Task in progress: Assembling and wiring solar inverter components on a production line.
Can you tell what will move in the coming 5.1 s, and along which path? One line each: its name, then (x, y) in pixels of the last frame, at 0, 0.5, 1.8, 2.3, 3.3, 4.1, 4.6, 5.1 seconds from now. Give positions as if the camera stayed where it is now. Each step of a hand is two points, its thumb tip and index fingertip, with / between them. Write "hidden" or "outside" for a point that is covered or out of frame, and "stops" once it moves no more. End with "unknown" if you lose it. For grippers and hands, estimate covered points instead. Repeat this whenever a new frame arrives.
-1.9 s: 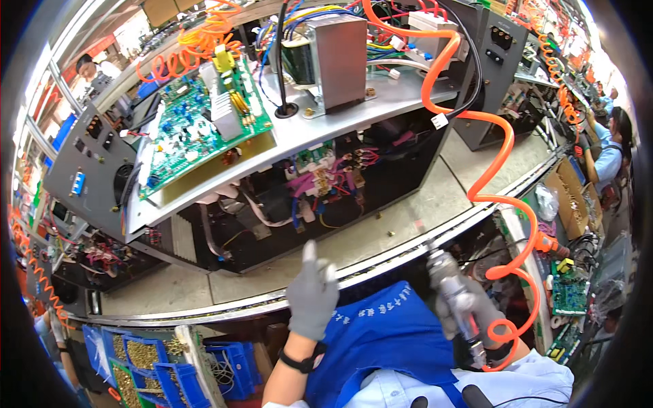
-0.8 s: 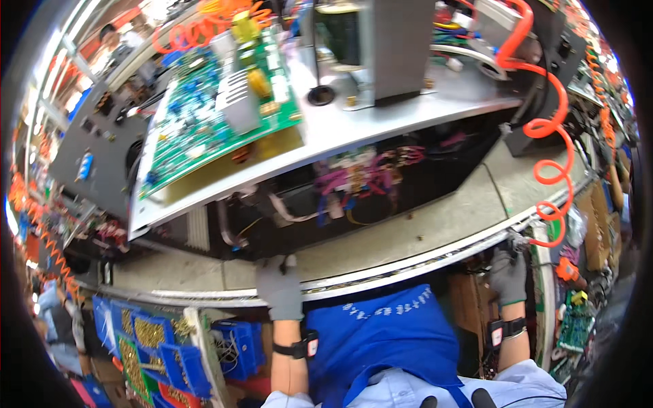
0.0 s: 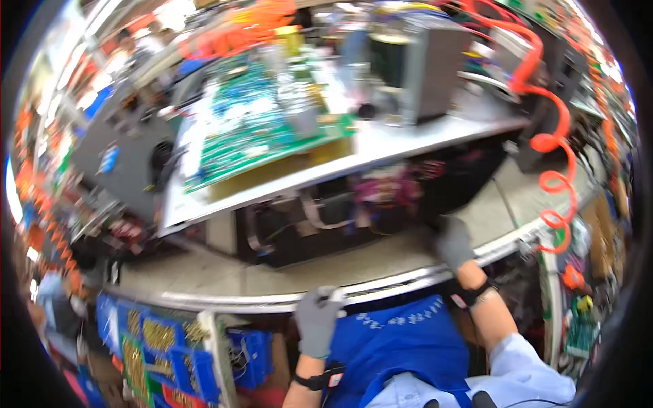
inverter chassis with large green circuit board: (352, 143) (352, 143) (352, 143) (352, 143) (371, 140) (363, 115) (451, 47) (474, 19)
inverter chassis with grey fan panel: (112, 173) (112, 173) (112, 173) (81, 172) (95, 183) (117, 109) stops
left hand: (339, 294)/(339, 291) (395, 295)/(392, 286) (244, 233)/(197, 235) (98, 143)/(86, 137) (97, 142)/(91, 146) outside (536, 61)/(526, 47) (537, 68)/(522, 42)
right hand: (433, 230)/(435, 221) (408, 275)/(404, 283) (602, 179)/(595, 173) (568, 54)/(560, 65) (540, 95)/(533, 77) (542, 94)/(540, 91) (488, 100)/(493, 104) (484, 83)/(477, 86)

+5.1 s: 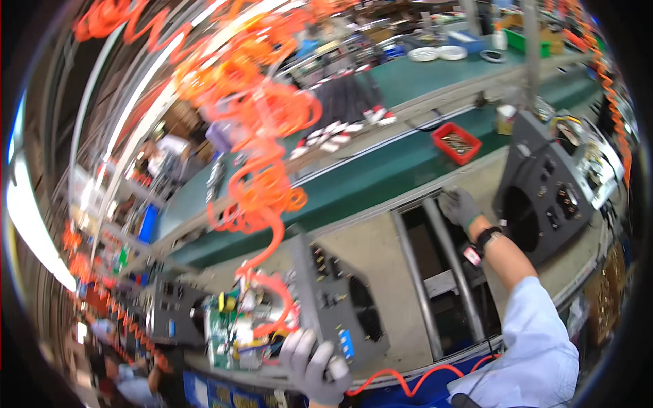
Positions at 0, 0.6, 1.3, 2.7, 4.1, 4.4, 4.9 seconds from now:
inverter chassis with large green circuit board: (286, 321) (293, 307) stops
inverter chassis with bare metal top plate: (556, 184) (556, 184) (556, 198) (535, 195) (550, 202) (535, 189) (537, 202)
left hand: (343, 354)/(327, 338) outside outside/(402, 388) (433, 129)/(445, 148) (580, 278)/(574, 258) (459, 239)/(461, 237) (452, 189)/(433, 177)
right hand: (453, 186)/(446, 191) (463, 264)/(466, 237) (566, 203)/(580, 192) (537, 220)/(568, 216) unknown

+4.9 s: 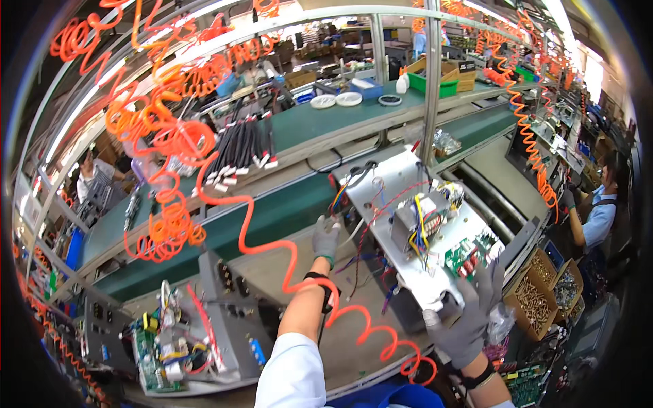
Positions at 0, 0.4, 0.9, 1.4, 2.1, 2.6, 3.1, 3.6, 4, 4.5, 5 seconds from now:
silver pneumatic screwdriver: (415, 371) (415, 371) (415, 371) (415, 371) (415, 371) (427, 349) (436, 332) (407, 332) stops
inverter chassis with bare metal top plate: (423, 230) (426, 242) (423, 227) (410, 237) (400, 242) (404, 233) stops
left hand: (339, 225)/(322, 215) (337, 197)/(341, 188) (324, 228)/(319, 216) (327, 298)/(322, 293) (325, 308)/(318, 301) (323, 339)/(305, 311) (291, 355)/(278, 330) (361, 351)/(362, 333) (456, 335)/(459, 321) (475, 327)/(479, 316) (496, 337)/(498, 324)
right hand: (441, 307)/(466, 285) (447, 318)/(468, 300) (521, 261)/(531, 239) (517, 211)/(519, 194) (426, 370)/(426, 363) (386, 406)/(389, 399) (404, 348)/(403, 341) (413, 356)/(418, 347) (536, 387)/(539, 386) (534, 404)/(534, 407) unknown

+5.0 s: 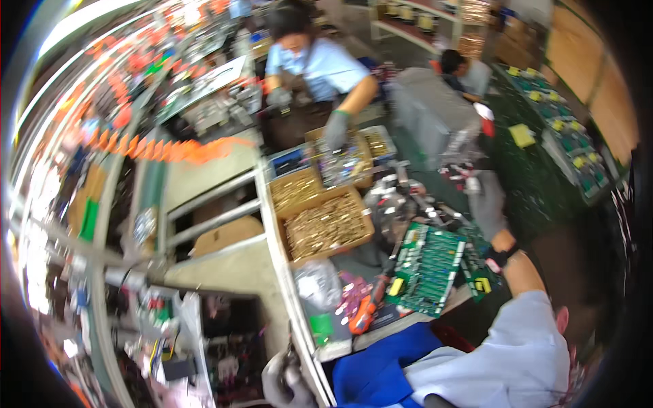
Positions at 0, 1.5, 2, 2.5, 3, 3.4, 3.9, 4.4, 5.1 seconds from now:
inverter chassis with bare metal top plate: (189, 347) (220, 350) (214, 347) (204, 347) stops
black cable with red and white ends: (486, 138) (119, 313) (159, 247) (151, 243) hidden hidden hidden hidden hidden
left hand: (292, 367)/(280, 354) (247, 278)/(240, 272) (252, 286)/(253, 281) (256, 316)/(250, 307) outside outside (508, 361)/(506, 359) (517, 406)/(513, 406) unknown
right hand: (472, 181)/(472, 177) (145, 305)/(146, 300) (167, 283)/(160, 278) (156, 278)/(154, 272) (147, 353)/(132, 354) outside outside outside outside

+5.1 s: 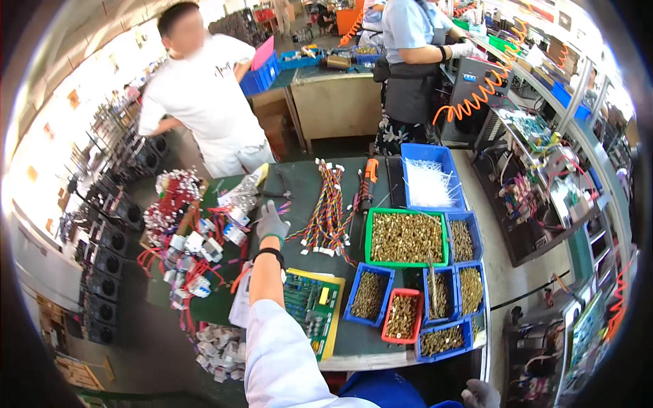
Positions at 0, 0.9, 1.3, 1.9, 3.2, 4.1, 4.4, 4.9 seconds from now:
left hand: (287, 224)/(270, 202) (249, 228)/(254, 212) unknown
right hand: (465, 395)/(471, 383) (459, 380)/(461, 368) outside unknown

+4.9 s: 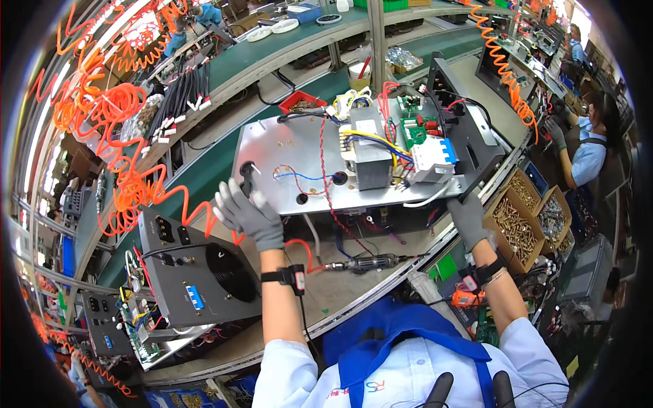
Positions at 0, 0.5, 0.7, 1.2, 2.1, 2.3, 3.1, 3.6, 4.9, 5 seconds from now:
inverter chassis with bare metal top plate: (357, 163) (344, 164) stops
orange electric screwdriver: (466, 298) hidden hidden hidden hidden hidden (461, 297) (577, 326) (594, 260) (593, 261)
small brass screw: hidden hidden hidden hidden hidden hidden hidden (424, 266) (474, 190) (475, 192)
left hand: (258, 190)/(233, 180) (282, 347)/(273, 340) (223, 404)/(215, 405) outside outside outside (386, 291)/(395, 298) (413, 262)/(425, 264) (379, 186)/(387, 204) (381, 182)/(385, 202)
right hand: (450, 195)/(451, 191) (416, 279)/(415, 269) (380, 293)/(379, 281) (294, 335)/(292, 326) (284, 351)/(283, 342) (300, 353)/(301, 342) (467, 303)/(472, 283) (575, 326)/(590, 305) (616, 268)/(618, 246) (616, 270)/(618, 248)

